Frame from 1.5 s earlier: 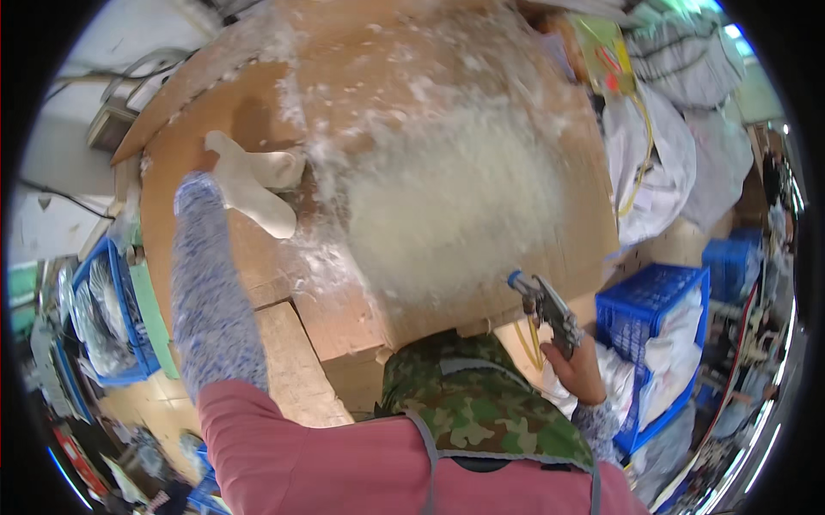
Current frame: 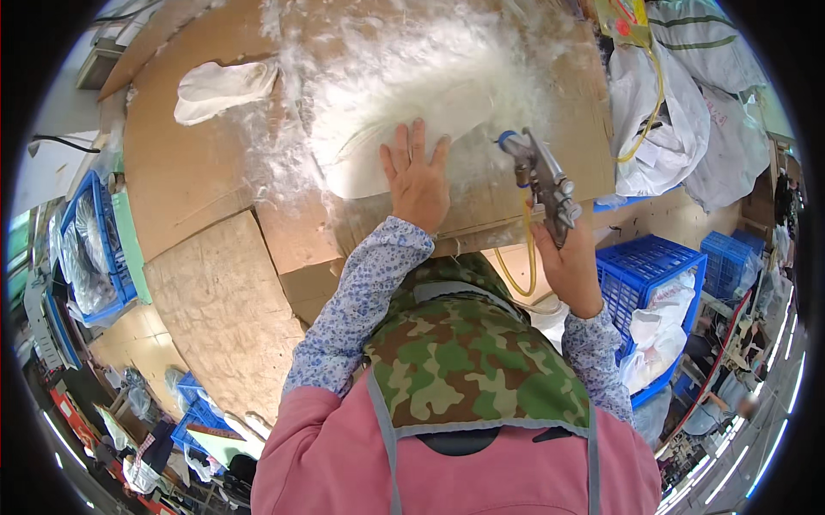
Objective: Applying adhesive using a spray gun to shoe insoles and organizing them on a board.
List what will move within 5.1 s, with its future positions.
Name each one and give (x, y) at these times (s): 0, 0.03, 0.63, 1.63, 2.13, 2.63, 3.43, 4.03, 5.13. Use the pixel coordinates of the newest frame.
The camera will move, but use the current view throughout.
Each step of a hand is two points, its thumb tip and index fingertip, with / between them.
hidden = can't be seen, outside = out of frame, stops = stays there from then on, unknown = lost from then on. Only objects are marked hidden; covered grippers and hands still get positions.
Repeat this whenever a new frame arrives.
metal spray gun with blue nozzle: (544, 178) (547, 178) (532, 170) (524, 194) (453, 215) (429, 239) (433, 244) (521, 205) (480, 210)
left hand: (435, 168)/(446, 139) (435, 168)/(446, 140) (447, 163)/(462, 135) (420, 185)/(431, 152) (362, 227)/(366, 192) (361, 234)/(367, 198) unknown
right hand: (535, 227)/(544, 196) (539, 224)/(548, 194) (530, 219)/(535, 187) (524, 239)/(530, 209) (471, 258)/(468, 223) (458, 281)/(446, 247) (461, 281)/(451, 248) (525, 251)/(528, 223) (508, 249)/(498, 213)

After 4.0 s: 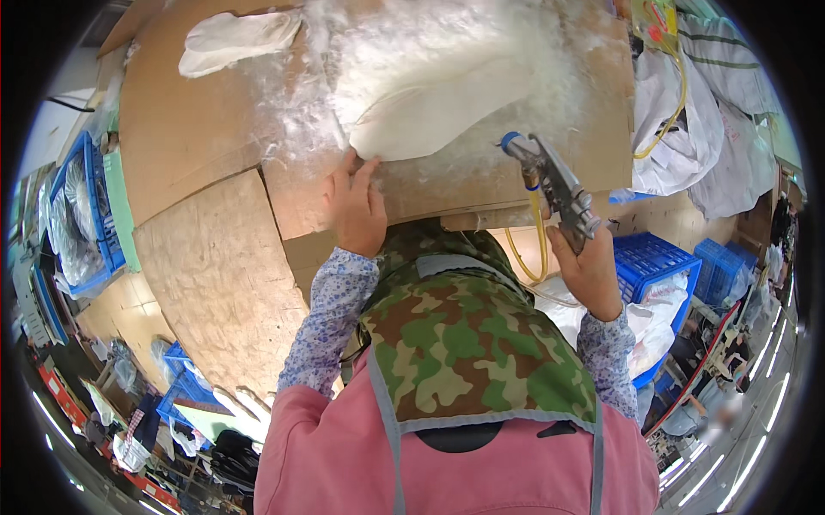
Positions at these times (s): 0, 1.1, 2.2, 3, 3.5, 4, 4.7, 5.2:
metal spray gun with blue nozzle: (554, 184) (516, 184) (533, 167) (412, 202) (487, 198) (536, 195) (556, 205) (572, 205)
white shoe insole: (436, 113) (434, 111) (286, 343) (334, 425) (334, 425) hidden hidden hidden
white shoe insole: (239, 39) (239, 39) (239, 39) (239, 39) (239, 39) (261, 33) outside (416, 114)
left hand: (371, 191)/(377, 162) (353, 157)/(334, 131) (276, 358)/(259, 344) (366, 432)/(362, 429) (251, 336)/(238, 330) (203, 36)/(195, 37) unknown
right hand: (554, 231)/(560, 203) (540, 227)/(535, 188) (556, 222)/(542, 178) (467, 254)/(453, 226) (512, 244)/(506, 223) (534, 244)/(539, 234) (553, 248)/(559, 229) (574, 247)/(577, 226)

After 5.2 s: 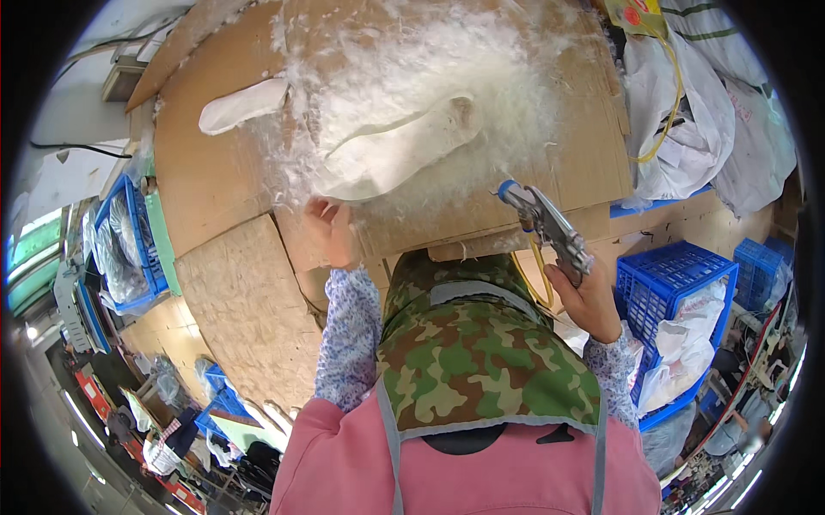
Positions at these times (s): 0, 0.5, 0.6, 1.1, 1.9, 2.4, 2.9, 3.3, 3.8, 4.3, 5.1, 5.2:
metal spray gun with blue nozzle: (547, 225) (526, 178) (529, 178) (526, 188) (422, 209) (398, 228) (444, 224) (424, 232) (495, 213) (491, 202) (493, 211) (515, 197)
white shoe insole: (397, 149) (397, 149) (397, 149) (397, 149) (397, 149) (397, 149) (397, 149) (397, 149) (397, 149) (396, 154) (390, 159) (381, 161)
left hand: (338, 203)/(314, 192) (450, 166)/(461, 133) (450, 169)/(463, 137) (446, 168)/(461, 138) (352, 218)/(349, 187) (357, 226)/(343, 196) (354, 225)/(340, 196) (352, 224)/(339, 195) (336, 206)/(327, 188) (328, 191)/(311, 176) (321, 188)/(314, 170) (319, 189)/(312, 168)
right hand: (552, 270)/(555, 247) (529, 226)/(531, 193) (531, 224)/(534, 191) (526, 232)/(530, 200) (443, 247)/(434, 215) (424, 264)/(408, 230) (462, 261)/(454, 230) (447, 270)/(434, 238) (499, 258)/(500, 227) (499, 247)/(501, 216) (508, 255)/(507, 226) (521, 250)/(523, 222)

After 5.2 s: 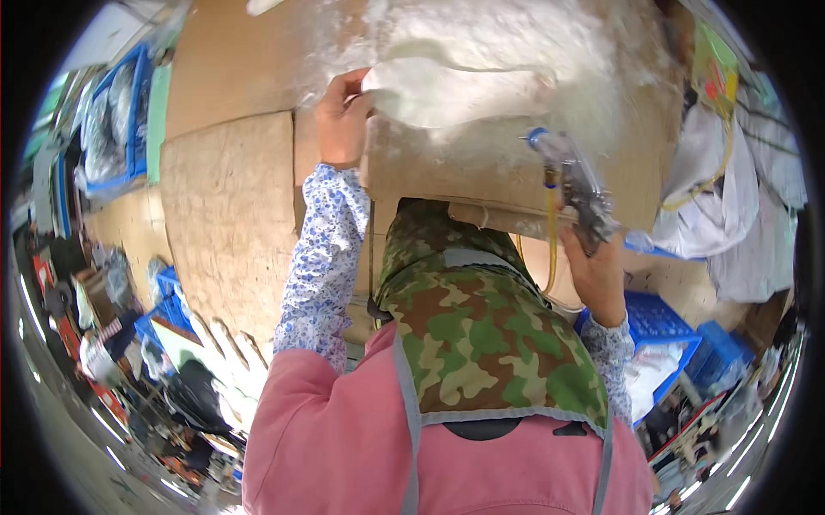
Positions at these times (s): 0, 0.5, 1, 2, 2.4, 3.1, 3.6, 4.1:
metal spray gun with blue nozzle: (572, 184) (600, 140) (494, 145) (538, 229) (584, 245) (606, 220) (585, 214) (624, 204)
white shoe insole: (454, 93) (262, 177) (200, 251) (188, 266) stops
white shoe insole: (263, 5) (263, 5) (263, 5) outside outside (518, 108) (501, 104) (480, 87)
left hand: (371, 95)/(370, 72) (228, 208)/(214, 193) (200, 294)/(193, 298) outside outside (448, 122)/(447, 96) (423, 117)/(419, 107) (384, 83)/(400, 59)
right hand: (560, 236)/(570, 210) (591, 208)/(592, 183) (506, 201)/(501, 167) (508, 273)/(515, 256) (559, 281)/(571, 264) (590, 264)/(599, 244) (586, 251)/(593, 223) (599, 250)/(605, 239)

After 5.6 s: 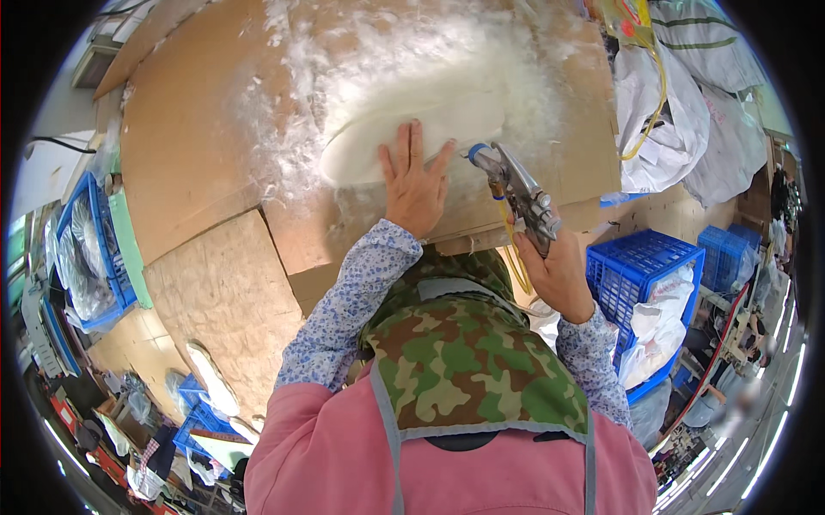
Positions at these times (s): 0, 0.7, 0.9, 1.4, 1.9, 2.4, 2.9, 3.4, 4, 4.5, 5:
metal spray gun with blue nozzle: (516, 191) (441, 196) (425, 205) (460, 214) (529, 195) (449, 218) (483, 204) (556, 193) (633, 145) (605, 132) (608, 131)
white shoe insole: (412, 135) (412, 135) (412, 135) (412, 135) (412, 135) (412, 135) (412, 135) (412, 135) (412, 135) (391, 138) (415, 138)
left hand: (441, 178)/(449, 142) (387, 211)/(380, 178) (390, 213)/(380, 189) (386, 212)/(382, 172) (384, 211)/(380, 173) (385, 210)/(379, 175) (386, 211)/(380, 174) (380, 210)/(377, 175) (313, 175)/(299, 153) (294, 173)/(284, 163) (308, 167)/(305, 161)
right hand: (523, 238)/(523, 209) (461, 238)/(457, 207) (450, 246)/(444, 214) (480, 254)/(474, 224) (530, 243)/(531, 219) (473, 258)/(464, 223) (500, 249)/(496, 217) (552, 238)/(556, 211) (631, 164)/(619, 165) (604, 150)/(605, 155) (606, 152)/(623, 144)

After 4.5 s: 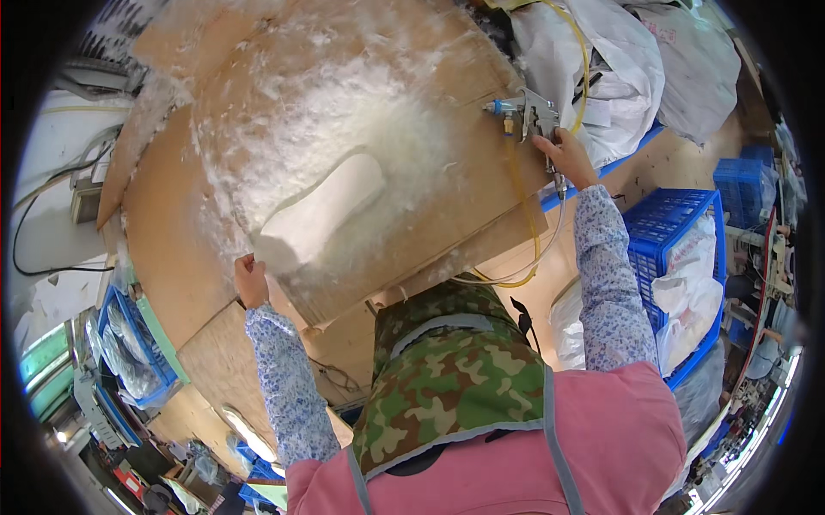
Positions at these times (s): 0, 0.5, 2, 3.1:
white shoe insole: (318, 212) (312, 220) (269, 415) (262, 411)
left hand: (259, 261)/(251, 255) (252, 264)/(249, 260) (291, 448)/(288, 447) (403, 449)/(399, 445)
right hand: (535, 137)/(545, 140) (536, 140)/(555, 121) (248, 396)/(244, 384) (312, 361)/(309, 357)

